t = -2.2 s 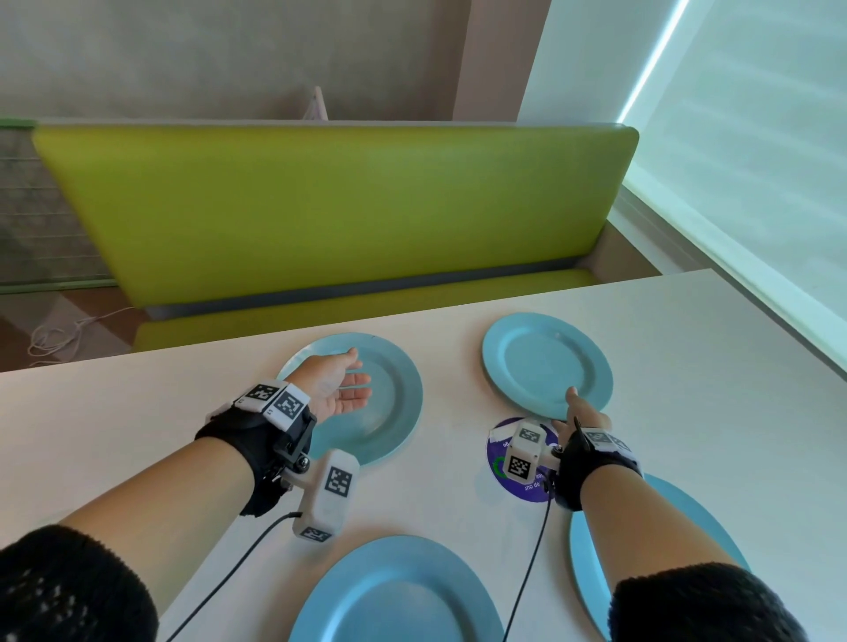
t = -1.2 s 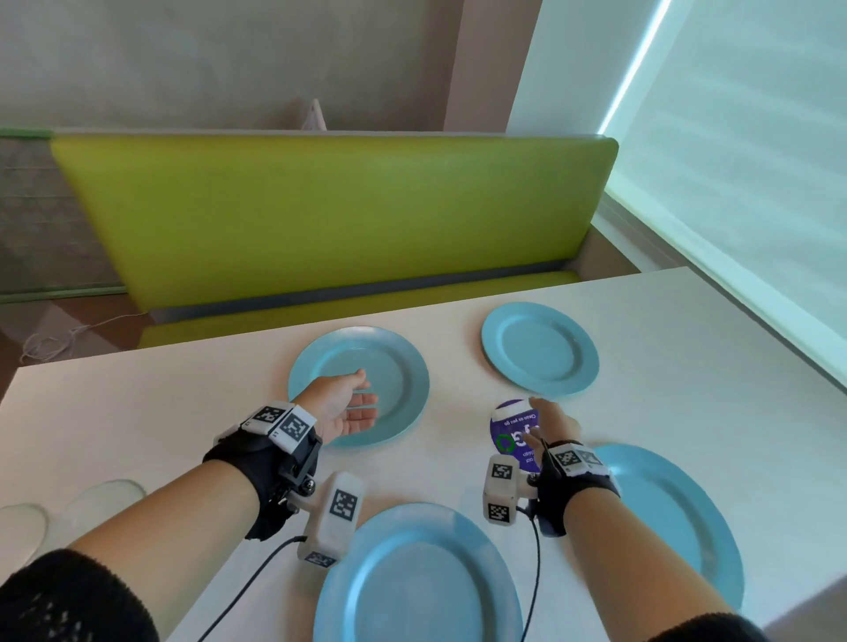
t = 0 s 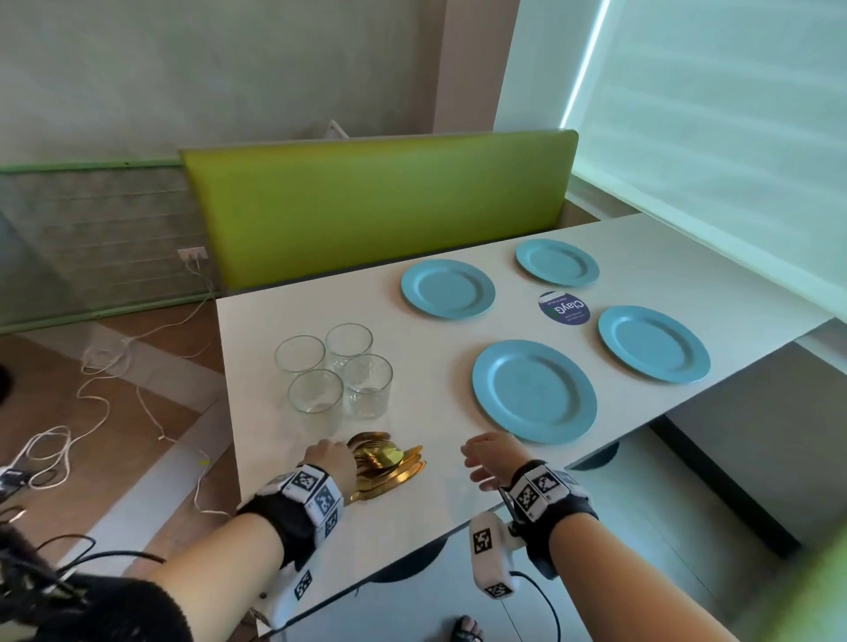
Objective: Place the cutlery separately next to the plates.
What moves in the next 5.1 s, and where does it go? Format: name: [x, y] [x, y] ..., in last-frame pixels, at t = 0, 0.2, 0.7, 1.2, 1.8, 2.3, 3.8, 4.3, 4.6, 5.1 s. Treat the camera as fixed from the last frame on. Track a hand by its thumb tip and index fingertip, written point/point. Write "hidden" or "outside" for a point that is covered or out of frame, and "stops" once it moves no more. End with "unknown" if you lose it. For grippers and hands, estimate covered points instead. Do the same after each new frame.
bunch of gold forks and spoons: [371, 453] [371, 453] [364, 452] [407, 416] [499, 379] [526, 328] [527, 322] [535, 315] [568, 313] [578, 297]
gold spoon: hidden hidden hidden hidden hidden [596, 349] [570, 356] [582, 371] stops
left hand: [347, 468]/[337, 448] [342, 471]/[335, 456] [340, 461]/[336, 449] [398, 434]/[392, 437] [508, 394]/[509, 395] [532, 333]/[535, 333] [534, 337]/[533, 329] [539, 333]/[542, 320] [575, 330]/[583, 320] [587, 306]/[589, 299]
right hand: [465, 448]/[462, 451] [473, 454]/[472, 457] [470, 463]/[473, 467] [450, 442]/[451, 448] [509, 377]/[504, 385] [595, 354]/[596, 352] [579, 364]/[573, 366] [566, 327]/[567, 340] [573, 316]/[569, 319] [625, 302]/[628, 300]

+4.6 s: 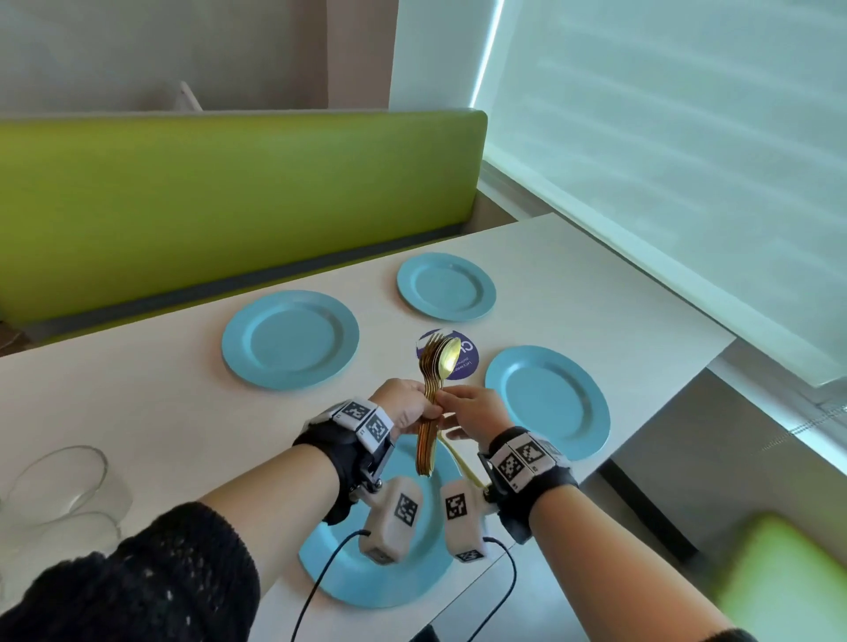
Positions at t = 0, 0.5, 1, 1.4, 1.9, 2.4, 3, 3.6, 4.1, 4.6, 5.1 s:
bunch of gold forks and spoons: [431, 390] [455, 353] [451, 335] [459, 334] [461, 335] [451, 339] [439, 341] [374, 295] [356, 305] [368, 296] [373, 301]
gold spoon: hidden [513, 360] [580, 361] [576, 371] [571, 371] [565, 356] stops
gold spoon: hidden hidden hidden hidden hidden hidden hidden [462, 283] [492, 270] [484, 271] [471, 254]
left hand: [438, 418]/[447, 406] [464, 368]/[466, 359] [459, 346]/[460, 337] [465, 344]/[467, 335] [467, 349]/[470, 339] [461, 352]/[455, 345] [441, 362]/[447, 354] [382, 301]/[385, 297] [364, 310]/[366, 307] [377, 301]/[377, 296] [372, 315]/[380, 303]
right hand: [437, 395]/[430, 401] [513, 356]/[515, 356] [588, 359]/[586, 360] [585, 367]/[582, 370] [585, 365]/[579, 370] [574, 342]/[567, 344] [447, 346]/[439, 348] [471, 284]/[466, 289] [502, 281]/[506, 289] [487, 283]/[494, 292] [474, 257]/[477, 261]

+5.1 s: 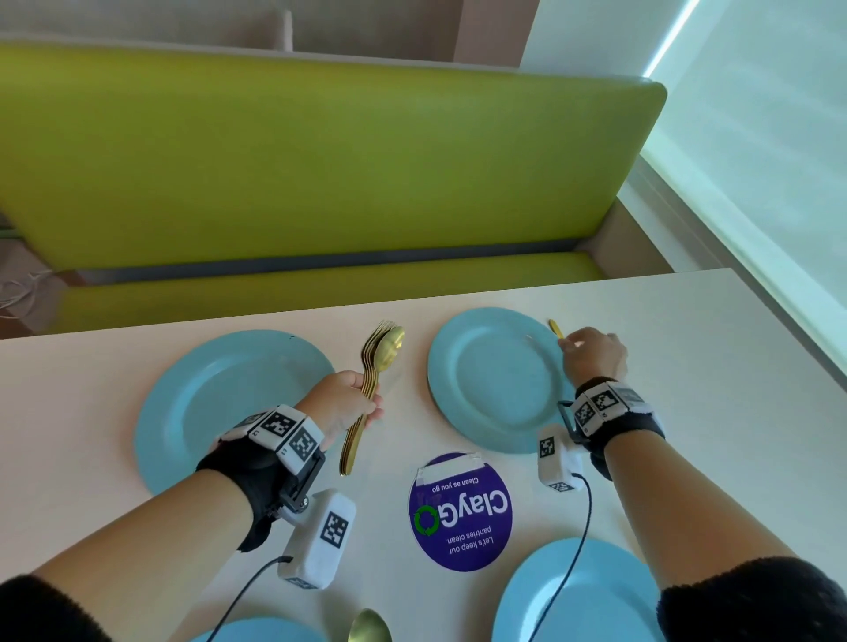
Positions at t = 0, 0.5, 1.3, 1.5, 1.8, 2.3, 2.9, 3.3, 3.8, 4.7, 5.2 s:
bunch of gold forks and spoons: [369, 388] [351, 389] [252, 377] [251, 382] [253, 388] [260, 388] [264, 374] [268, 376] [279, 384] [180, 447] outside
gold spoon: [560, 336] [588, 382] stops
gold spoon: hidden [340, 437] [355, 407] [347, 405] stops
gold fork: hidden hidden hidden hidden hidden [278, 406] [346, 393] [408, 394] [417, 384] [417, 391] [417, 391]
gold fork: hidden hidden hidden hidden hidden hidden hidden hidden hidden [203, 476] [45, 581]
left hand: [363, 409]/[378, 396] [367, 423]/[367, 410] [264, 384]/[265, 380] [262, 391]/[263, 382] [259, 403]/[263, 392] [266, 420]/[274, 404] [292, 372]/[287, 392] [291, 373]/[289, 381] [300, 380]/[300, 388] [173, 498]/[197, 481] [14, 607]/[16, 607]
right hand: [565, 338]/[569, 341] [370, 407]/[364, 407] [368, 402]/[374, 415] [355, 402]/[361, 409] [354, 397]/[359, 406] [296, 380]/[295, 368] [356, 383]/[353, 390] [415, 397]/[421, 409] [419, 386]/[436, 379] [201, 474]/[211, 445] [33, 599]/[57, 581]

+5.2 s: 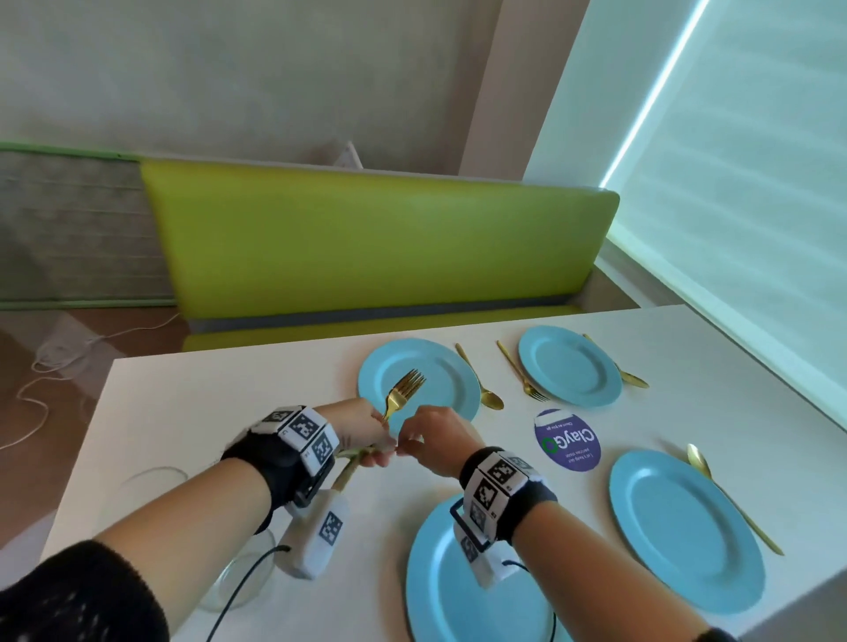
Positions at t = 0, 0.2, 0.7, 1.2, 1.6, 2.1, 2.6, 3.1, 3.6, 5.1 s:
bunch of gold forks and spoons: [381, 422] [326, 403] [282, 389] [279, 383] [283, 384] [331, 397] hidden hidden hidden hidden
gold fork: [384, 447] [396, 437] [351, 436] [348, 408] stops
gold fork: hidden hidden hidden hidden hidden hidden [445, 453] [565, 474] [609, 543] [612, 537]
gold fork: hidden hidden hidden hidden hidden hidden [432, 449] [487, 468] [486, 495] [498, 524]
left hand: [392, 446]/[392, 447] [343, 392]/[338, 411] [289, 397]/[297, 400] [291, 391]/[295, 394] [293, 391]/[296, 391] [330, 410]/[338, 401] [437, 464]/[443, 455] [499, 475]/[493, 459] [489, 492]/[494, 487] [500, 517]/[507, 516]
right hand: [400, 443]/[397, 443] [396, 437]/[398, 442] [347, 433]/[359, 441] [353, 404]/[367, 402] [353, 394]/[371, 390] [340, 387]/[351, 410] [440, 450]/[442, 463] [556, 470]/[559, 481] [603, 538]/[600, 544] [613, 531]/[632, 523]

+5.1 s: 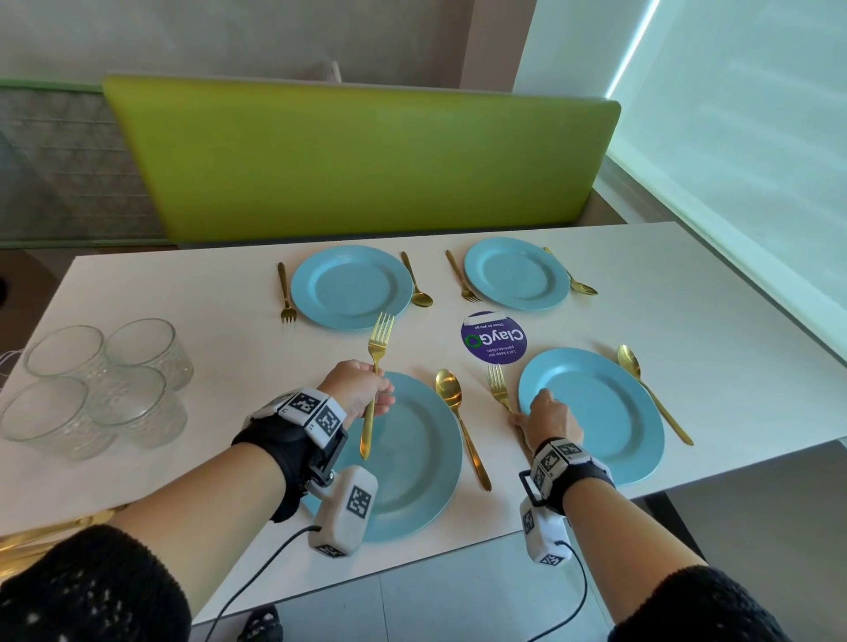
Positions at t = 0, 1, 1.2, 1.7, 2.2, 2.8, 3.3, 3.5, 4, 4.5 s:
gold fork: [373, 381] [209, 468] [196, 493] [201, 484] [230, 469] [208, 469] [194, 474] stops
left hand: [383, 380]/[384, 376] [240, 425]/[247, 425] [184, 448]/[189, 450] [163, 467]/[163, 465] [153, 472]/[149, 474] [70, 536]/[81, 497] [39, 529]/[65, 523] [35, 530]/[65, 516] [33, 539]/[72, 508] [49, 524]/[73, 508]
right hand: [514, 411]/[538, 407] [254, 460]/[254, 465] [241, 483]/[254, 485] [254, 490]/[273, 485] [281, 474]/[315, 464] [261, 467]/[292, 461] [228, 506]/[255, 492] [221, 514]/[247, 501] [201, 528]/[228, 519] [189, 546]/[209, 537]

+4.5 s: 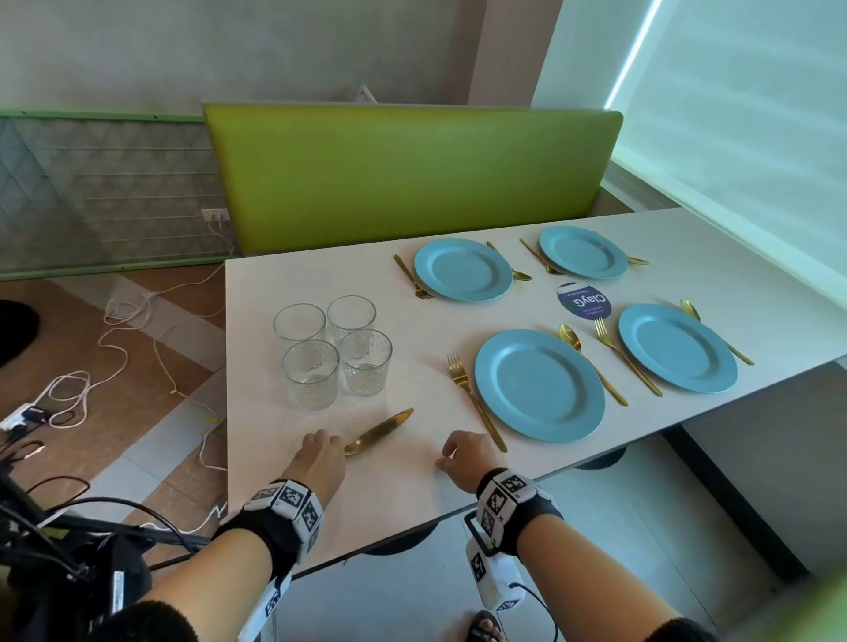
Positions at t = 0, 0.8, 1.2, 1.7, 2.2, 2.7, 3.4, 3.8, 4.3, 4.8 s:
bunch of gold knives: [360, 443] [347, 439] [352, 439] [408, 413] [399, 394] [410, 384] [410, 374] [410, 375] [415, 374] [480, 362]
gold knife: hidden hidden hidden [426, 410] [458, 405] [452, 394] [456, 390] [456, 390] [478, 415] [478, 415]
left hand: [330, 450]/[330, 444] [330, 456]/[323, 447] [323, 450]/[325, 449] [415, 421]/[411, 435] [404, 391]/[418, 393] [414, 380]/[426, 380] [414, 372]/[427, 371] [413, 373]/[427, 372] [421, 375]/[430, 370] [489, 375]/[498, 363]
right hand: [439, 456]/[444, 453] [439, 460]/[445, 457] [433, 462]/[438, 458] [418, 416]/[416, 429] [450, 407]/[455, 425] [454, 405]/[459, 409] [463, 407]/[460, 410] [467, 409]/[463, 411] [486, 382]/[487, 385] [489, 359]/[487, 364]

